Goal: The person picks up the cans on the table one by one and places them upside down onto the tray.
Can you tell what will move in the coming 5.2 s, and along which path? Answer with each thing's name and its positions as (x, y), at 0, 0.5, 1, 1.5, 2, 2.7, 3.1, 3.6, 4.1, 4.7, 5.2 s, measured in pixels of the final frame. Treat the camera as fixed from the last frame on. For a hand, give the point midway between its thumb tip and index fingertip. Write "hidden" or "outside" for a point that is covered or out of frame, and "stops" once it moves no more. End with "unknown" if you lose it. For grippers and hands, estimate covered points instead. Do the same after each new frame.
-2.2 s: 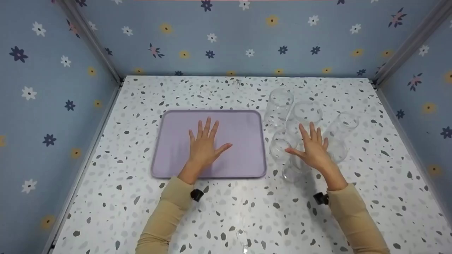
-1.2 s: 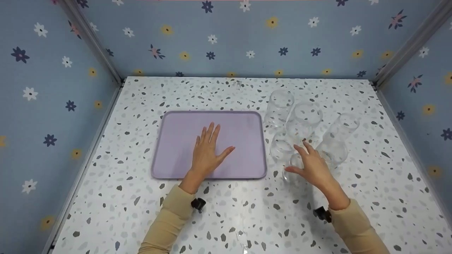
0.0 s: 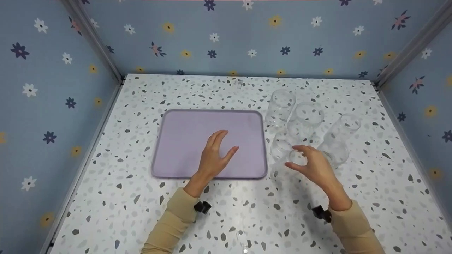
small narrow clear plastic can: (291, 162) (278, 156) (264, 151) (256, 150) (254, 150) (251, 149) (244, 147) (231, 145) (220, 143) (209, 140) (200, 135)
left hand: (228, 136) (229, 137) (232, 139) (237, 143) (237, 142) (236, 142) (229, 140) (221, 136) (212, 134) (203, 130) (195, 123)
right hand: (284, 152) (276, 145) (270, 141) (264, 140) (261, 139) (260, 138) (263, 137) (269, 134) (272, 135) stops

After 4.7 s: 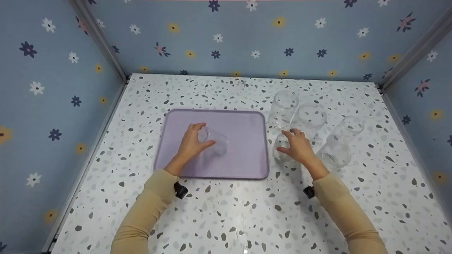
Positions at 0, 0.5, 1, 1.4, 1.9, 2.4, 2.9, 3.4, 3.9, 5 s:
small narrow clear plastic can: (211, 140) (203, 135) (192, 128) (185, 122) (179, 119) (178, 116) stops
short clear plastic can: (286, 147) (286, 147) (286, 147) (286, 147) (286, 147) (286, 147) (286, 147) (286, 147) (286, 146) (277, 137)
left hand: (206, 130) (198, 123) (189, 116) (182, 109) (175, 107) (176, 105) (176, 104) (177, 102) (181, 100) (202, 101)

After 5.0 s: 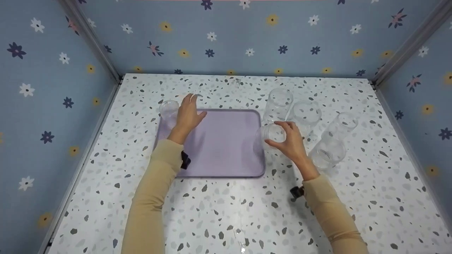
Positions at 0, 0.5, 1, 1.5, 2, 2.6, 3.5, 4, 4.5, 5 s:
short clear plastic can: (273, 135) (261, 133) (253, 132) (248, 131) (246, 130) (245, 130) (235, 128) (224, 127) (216, 126) (213, 124)
left hand: (197, 100) (204, 104) (218, 108) (229, 112) (234, 115) (236, 119) (230, 119) (221, 118) (217, 115) (215, 111)
right hand: (265, 128) (260, 124) (256, 122) (253, 120) (251, 120) (249, 120) (247, 113) (249, 106) (252, 98) (259, 93)

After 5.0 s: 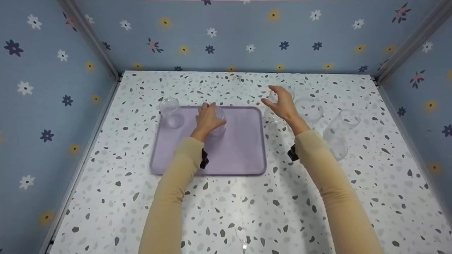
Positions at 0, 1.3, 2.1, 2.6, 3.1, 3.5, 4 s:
tall clear plastic can: (279, 104) (279, 104) (279, 104) (278, 104) (275, 101) (273, 98) (274, 96)
right hand: (260, 90) (269, 88) (270, 89) (271, 89) (270, 86) (269, 84) (273, 82)

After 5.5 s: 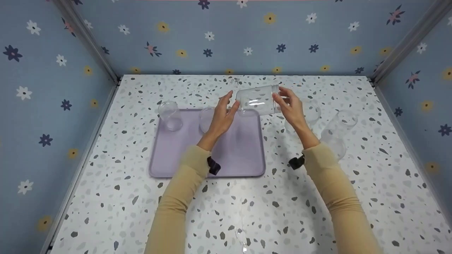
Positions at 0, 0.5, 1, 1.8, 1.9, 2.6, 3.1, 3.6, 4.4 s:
tall clear plastic can: (258, 101) (257, 108) (258, 110) (257, 114) (256, 114) (249, 114) stops
left hand: (230, 93) (235, 96) (237, 101) (238, 103) (237, 103) (237, 101) (239, 100) (241, 100) (248, 101)
right hand: (272, 89) (270, 96) (272, 101) (274, 102) (276, 103) (291, 114) (302, 123) (313, 129) (317, 134)

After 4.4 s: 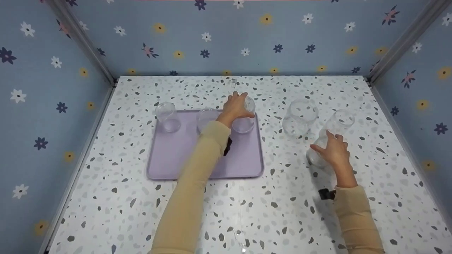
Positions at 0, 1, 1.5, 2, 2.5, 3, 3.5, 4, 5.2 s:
wide clear plastic can: (325, 151) (325, 151) (325, 151) (325, 151) (317, 150) (301, 140) (286, 139) (278, 138) (264, 141)
right hand: (315, 134) (315, 136) (315, 136) (315, 136) (309, 134) (297, 128) (289, 127) (286, 125) (270, 126)

